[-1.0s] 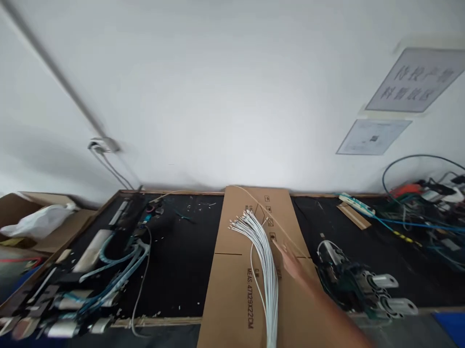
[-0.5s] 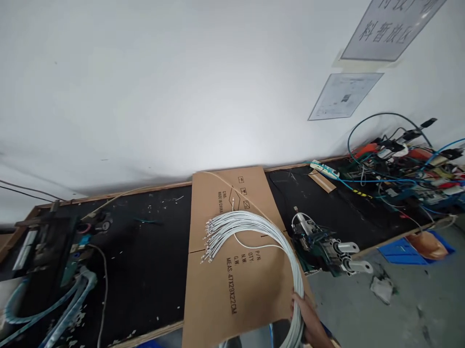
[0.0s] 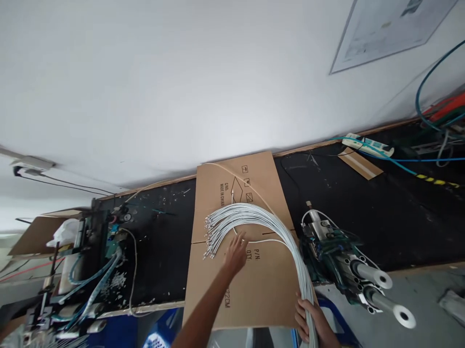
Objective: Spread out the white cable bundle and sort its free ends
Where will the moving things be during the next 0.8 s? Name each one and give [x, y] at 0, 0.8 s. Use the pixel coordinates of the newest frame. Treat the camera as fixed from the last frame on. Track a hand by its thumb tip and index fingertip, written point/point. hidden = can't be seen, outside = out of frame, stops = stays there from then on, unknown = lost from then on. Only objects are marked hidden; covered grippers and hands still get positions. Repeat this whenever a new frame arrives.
white cable bundle: [294, 247] [275, 273]
left hand: [247, 254]/[247, 244] [225, 239]/[225, 230]
right hand: [294, 296]/[294, 296] [267, 286]/[264, 285]

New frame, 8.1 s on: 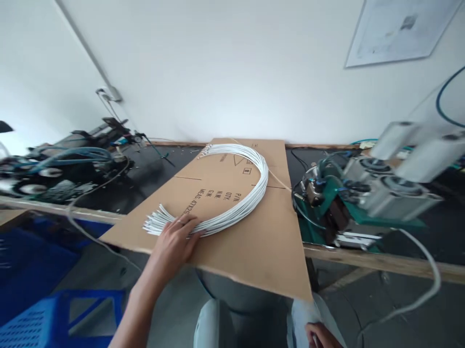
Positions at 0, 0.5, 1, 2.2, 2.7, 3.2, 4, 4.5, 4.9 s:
white cable bundle: [259, 189] [265, 196] [258, 205] [191, 205] [181, 217] [181, 225] [174, 232] [169, 221] [168, 218]
left hand: [200, 230]/[203, 226] [203, 255]/[201, 239] [155, 254]/[173, 251] [203, 170]/[201, 168] [250, 289]/[256, 271] [236, 279]/[241, 275] [194, 314]/[213, 326] [134, 316]/[150, 326] [158, 337]/[182, 313]

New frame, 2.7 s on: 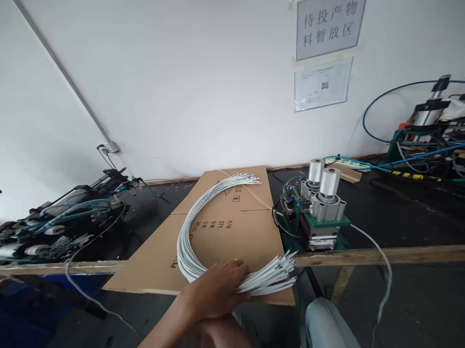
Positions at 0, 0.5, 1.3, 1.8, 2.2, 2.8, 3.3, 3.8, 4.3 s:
white cable bundle: [185, 246] [185, 254] [180, 260] [173, 254] [171, 252] [177, 254] [183, 251] [203, 236] [199, 250]
left hand: [248, 302]/[252, 284] [235, 294]/[238, 289] [202, 334]/[220, 341] outside outside outside [170, 326]/[165, 328] [173, 332]/[157, 325] unknown
right hand: [211, 317]/[213, 290] [332, 306]/[322, 318] [280, 293]/[268, 281] [266, 304]/[259, 290] [258, 295]/[245, 293] [256, 294]/[252, 291] [266, 299]/[263, 292] [323, 288]/[303, 284] [308, 311]/[288, 296]

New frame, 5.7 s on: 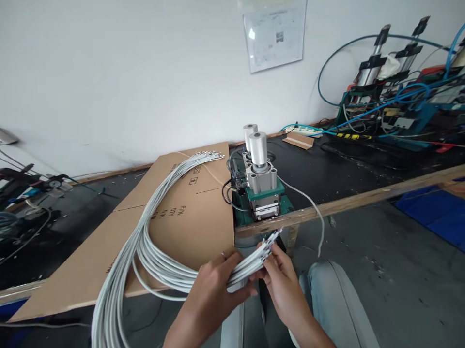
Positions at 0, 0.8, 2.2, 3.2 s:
white cable bundle: [140, 239] [159, 230] [151, 230] [143, 233]
left hand: [250, 287]/[243, 279] [244, 263]/[239, 268] [266, 236]/[266, 246] [264, 243]/[258, 247]
right hand: [262, 248]/[255, 252] [275, 252]/[266, 267] [265, 236]/[270, 258] [259, 243]/[265, 267]

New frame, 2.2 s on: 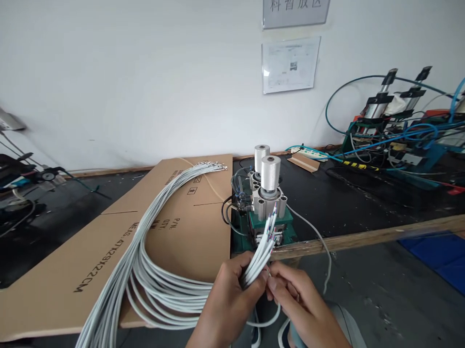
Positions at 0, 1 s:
white cable bundle: [137, 251] [126, 254]
left hand: [268, 273]/[267, 286] [265, 283]/[258, 288]
right hand: [268, 274]/[271, 302] [261, 282]/[264, 315]

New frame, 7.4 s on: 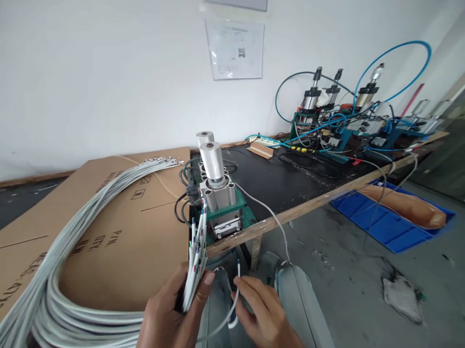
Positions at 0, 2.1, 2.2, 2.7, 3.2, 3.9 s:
white cable bundle: [49, 271] outside outside [12, 304] [9, 297] [8, 297]
left hand: [210, 271]/[207, 287] [213, 265]/[211, 282] [215, 267]/[207, 289] [207, 284]/[205, 291] [208, 277]/[203, 297] [210, 282]/[202, 298]
right hand: [242, 295]/[235, 281] [208, 273]/[205, 297] [209, 272]/[206, 296] [212, 281]/[213, 302] [208, 279]/[205, 306] [209, 279]/[205, 306]

